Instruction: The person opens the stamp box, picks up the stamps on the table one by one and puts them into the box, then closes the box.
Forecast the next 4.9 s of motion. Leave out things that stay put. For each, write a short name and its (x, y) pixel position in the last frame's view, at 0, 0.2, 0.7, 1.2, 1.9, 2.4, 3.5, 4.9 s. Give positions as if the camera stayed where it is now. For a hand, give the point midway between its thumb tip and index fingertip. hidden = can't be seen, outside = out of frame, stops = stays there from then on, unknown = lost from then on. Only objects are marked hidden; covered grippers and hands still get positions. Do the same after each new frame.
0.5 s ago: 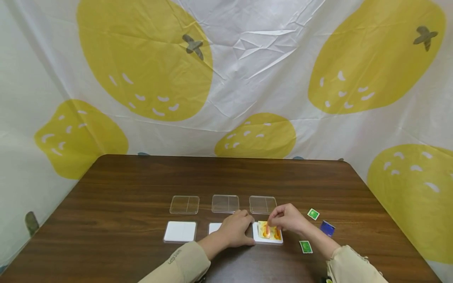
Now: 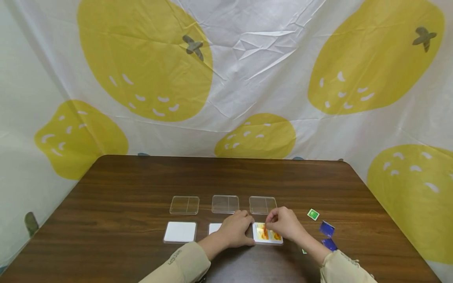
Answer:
green stamp: (304, 251) (304, 251) (304, 251) (304, 251) (304, 251) (304, 251) (305, 247) (300, 237)
left hand: (255, 229) (255, 229) (255, 229) (255, 229) (254, 226) (229, 224) (215, 228) (215, 228)
right hand: (268, 220) (268, 220) (267, 221) (267, 220) (269, 216) (279, 218) (302, 239) (301, 229)

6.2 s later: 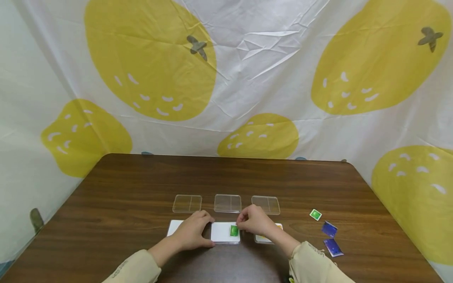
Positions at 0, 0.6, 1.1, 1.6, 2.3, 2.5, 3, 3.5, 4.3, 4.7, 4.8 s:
right hand: (240, 222) (240, 221) (240, 219) (285, 204) (318, 210) (317, 212) (314, 212) (314, 212) (317, 213) stops

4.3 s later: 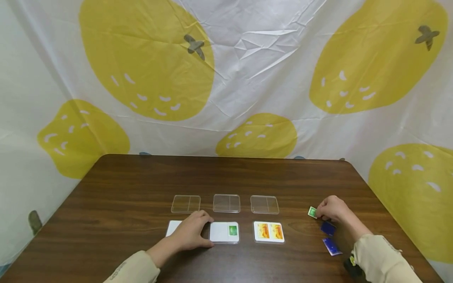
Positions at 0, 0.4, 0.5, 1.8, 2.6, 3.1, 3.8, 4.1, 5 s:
green stamp: (313, 212) (312, 212) (313, 212) (240, 218) (220, 230) stops
left hand: (217, 227) (217, 228) (217, 228) (217, 228) (217, 228) (217, 228) (216, 225) (205, 220) (179, 226)
right hand: (315, 212) (317, 210) (318, 210) (249, 212) (228, 220) (227, 220) (231, 218) (247, 217) (324, 215)

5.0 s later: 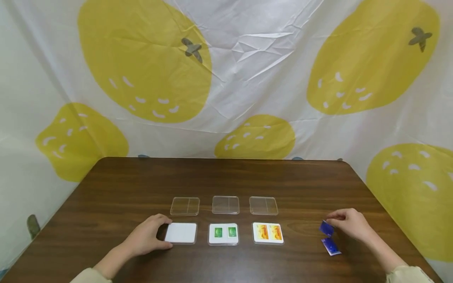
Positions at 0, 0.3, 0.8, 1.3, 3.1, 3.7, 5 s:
dark blue stamp: (327, 229) (327, 229) (327, 227) (327, 228) (329, 226) (321, 219) (246, 210)
right hand: (322, 215) (326, 221) (327, 224) (326, 223) (325, 220) (323, 213) (253, 207)

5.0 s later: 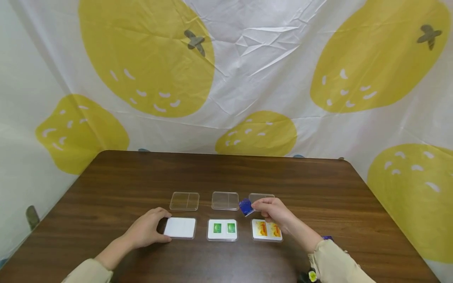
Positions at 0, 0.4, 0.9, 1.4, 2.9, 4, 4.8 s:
dark blue stamp: (246, 208) (221, 209) (198, 212) (187, 220) (187, 225) stops
right hand: (253, 204) (229, 206) (206, 209) (197, 217) (199, 224) (196, 224) (228, 221)

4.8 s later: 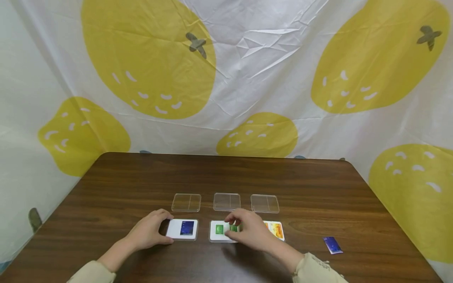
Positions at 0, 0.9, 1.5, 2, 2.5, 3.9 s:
right hand: (230, 222) (326, 229) (328, 234) stops

